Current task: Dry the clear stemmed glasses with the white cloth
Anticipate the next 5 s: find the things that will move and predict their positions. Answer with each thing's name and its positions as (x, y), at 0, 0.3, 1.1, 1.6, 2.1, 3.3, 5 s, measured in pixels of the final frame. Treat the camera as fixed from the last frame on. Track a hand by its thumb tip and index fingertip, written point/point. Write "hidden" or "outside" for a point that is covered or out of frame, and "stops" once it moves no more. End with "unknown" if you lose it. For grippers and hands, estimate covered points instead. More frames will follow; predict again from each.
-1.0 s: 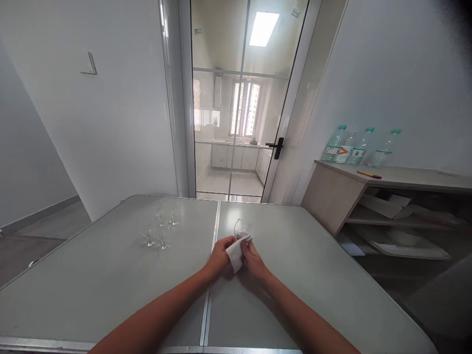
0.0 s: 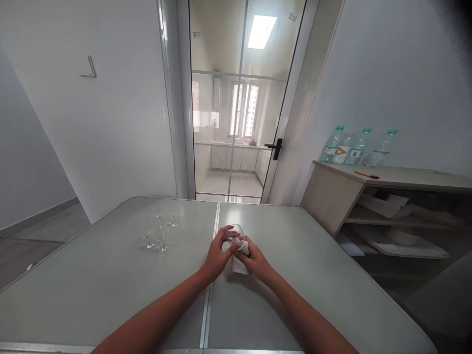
white cloth: (240, 260) (244, 264) (242, 258) (248, 244) (248, 247) (254, 249) (248, 247)
clear stemmed glass: (237, 237) (235, 239) (233, 238) (234, 236) (232, 236) (242, 252) (231, 236)
left hand: (239, 243)/(235, 228) (234, 241)/(236, 230) (234, 239)/(231, 229) (235, 240)/(230, 223) (234, 241)/(229, 225) (244, 263)/(243, 242) (233, 241)/(224, 224)
right hand: (235, 252)/(233, 248) (241, 250)/(235, 255) (241, 246)/(239, 255) (252, 235)/(247, 233) (251, 236)/(248, 238) (252, 237)/(252, 234) (252, 233)/(246, 236)

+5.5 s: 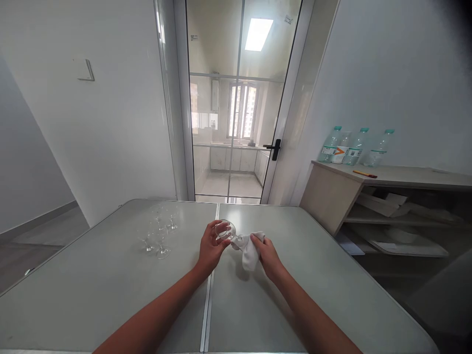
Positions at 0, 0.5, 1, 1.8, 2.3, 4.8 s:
white cloth: (249, 250) (243, 248) (248, 263) (269, 259) (271, 259) (274, 258)
clear stemmed glass: (228, 234) (232, 235) (238, 240) (267, 233) (272, 232) (275, 231)
left hand: (231, 240)/(221, 223) (231, 239)/(228, 225) (241, 251)/(235, 231) (200, 224)/(201, 213) (198, 226)/(196, 212) (185, 220)/(187, 216)
right hand: (252, 234)/(249, 240) (242, 244)/(239, 244) (239, 252)/(236, 242) (265, 238)/(265, 240) (268, 239)/(268, 238) (273, 240)/(273, 238)

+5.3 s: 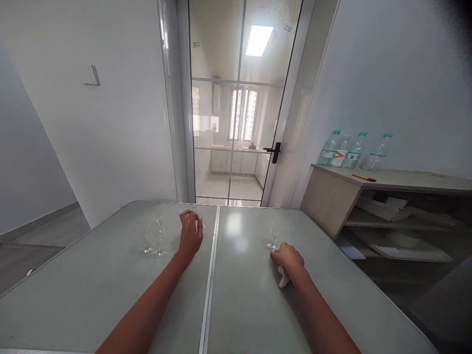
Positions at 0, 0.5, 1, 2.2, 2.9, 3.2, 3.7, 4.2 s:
white cloth: (283, 276) (262, 285) (248, 275) (240, 259) (240, 260) (242, 253) (245, 254) (249, 250)
clear stemmed glass: (190, 222) (215, 231) (220, 237) (238, 253) (236, 252) (236, 256) (237, 255) (240, 254)
left hand: (200, 220)/(201, 219) (208, 221)/(211, 220) (218, 228)/(219, 224) (236, 255)/(243, 240) (235, 252)/(241, 241) (232, 264)/(242, 240) (237, 261)/(242, 241) (242, 260)/(244, 243)
right hand: (274, 253)/(278, 254) (243, 260)/(244, 262) (248, 250)/(239, 252) (249, 262)/(241, 236) (249, 263)/(234, 247) (245, 252)/(241, 236) (247, 256)/(243, 238) (253, 244)/(247, 237)

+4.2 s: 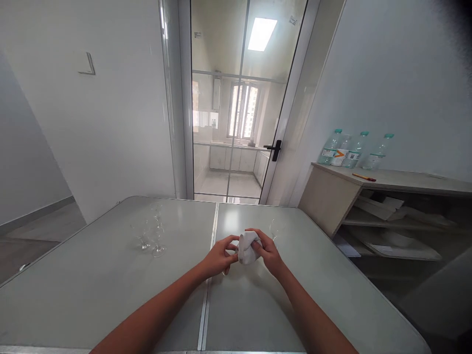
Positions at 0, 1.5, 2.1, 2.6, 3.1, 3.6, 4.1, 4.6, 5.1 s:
white cloth: (248, 247) (247, 246) (249, 248) (247, 254) (250, 251) (257, 232) (241, 251) (246, 238) (241, 246)
clear stemmed glass: (239, 251) (241, 248) (243, 249) (240, 256) (241, 252) (236, 241) (235, 252) (229, 231) (233, 252)
left hand: (241, 257)/(242, 240) (233, 256)/(241, 241) (236, 255)/(241, 242) (238, 255)/(242, 254) (241, 260)/(240, 245) (236, 250)/(233, 239) (231, 255)/(227, 257) (230, 238)/(221, 243) (228, 259)/(232, 257)
right hand: (252, 242)/(246, 235) (254, 245)/(248, 229) (254, 236)/(247, 228) (253, 245)/(243, 237) (253, 236)/(245, 233) (261, 235)/(270, 216) (241, 257)/(234, 251) (249, 235)/(242, 234) (240, 248)/(236, 245)

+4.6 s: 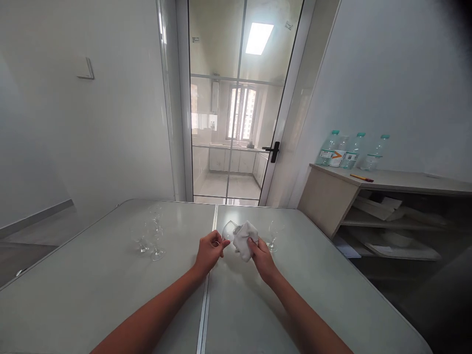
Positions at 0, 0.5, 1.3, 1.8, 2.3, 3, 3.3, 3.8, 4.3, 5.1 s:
white cloth: (245, 240) (240, 249) (240, 248) (252, 250) (247, 240) (237, 246) (242, 242) (239, 247) (239, 251) (245, 248)
clear stemmed glass: (229, 233) (232, 254) (236, 249) (248, 257) (236, 240) (228, 240) (230, 239) (229, 242) (229, 242) (234, 246)
left hand: (229, 241)/(220, 245) (228, 262)/(232, 259) (230, 255)/(229, 256) (238, 262)/(233, 263) (239, 249)/(234, 246) (233, 241)/(231, 237) (235, 243)/(232, 235) (235, 244)/(230, 235) (234, 241)/(229, 235) (237, 259)/(231, 236)
right hand: (249, 237)/(242, 236) (240, 250)/(235, 247) (244, 250)/(238, 236) (246, 241)/(247, 251) (247, 241)/(240, 234) (239, 251)/(232, 241) (243, 249)/(238, 236) (241, 254)/(235, 244) (239, 256)/(236, 254) (245, 240)/(238, 245)

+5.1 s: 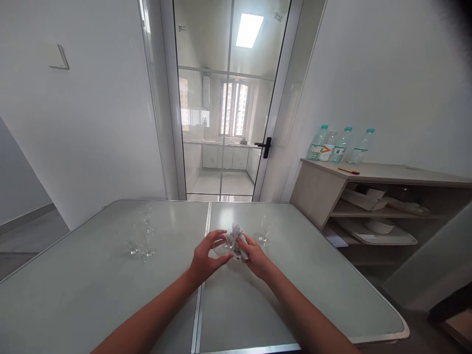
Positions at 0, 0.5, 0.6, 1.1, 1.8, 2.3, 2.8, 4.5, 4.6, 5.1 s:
white cloth: (238, 244) (242, 237) (239, 241) (246, 236) (250, 249) (264, 230) (283, 244) (289, 269) (289, 270) (287, 273)
clear stemmed glass: (227, 243) (231, 248) (231, 250) (227, 241) (220, 239) (275, 227) (284, 230) (280, 232) stops
left hand: (231, 255)/(224, 233) (232, 263)/(231, 238) (231, 268)/(234, 242) (229, 254)/(226, 231) (226, 241)/(218, 227) (231, 248)/(227, 232) (224, 239)/(222, 243) (163, 230)/(170, 218) stops
right hand: (238, 236)/(231, 241) (242, 233)/(240, 236) (237, 239)/(234, 241) (245, 230)/(241, 230) (249, 245)/(239, 242) (264, 227)/(261, 225) (281, 236)/(284, 238) (279, 264)/(284, 262) (279, 265)/(285, 263) (276, 270)/(283, 270)

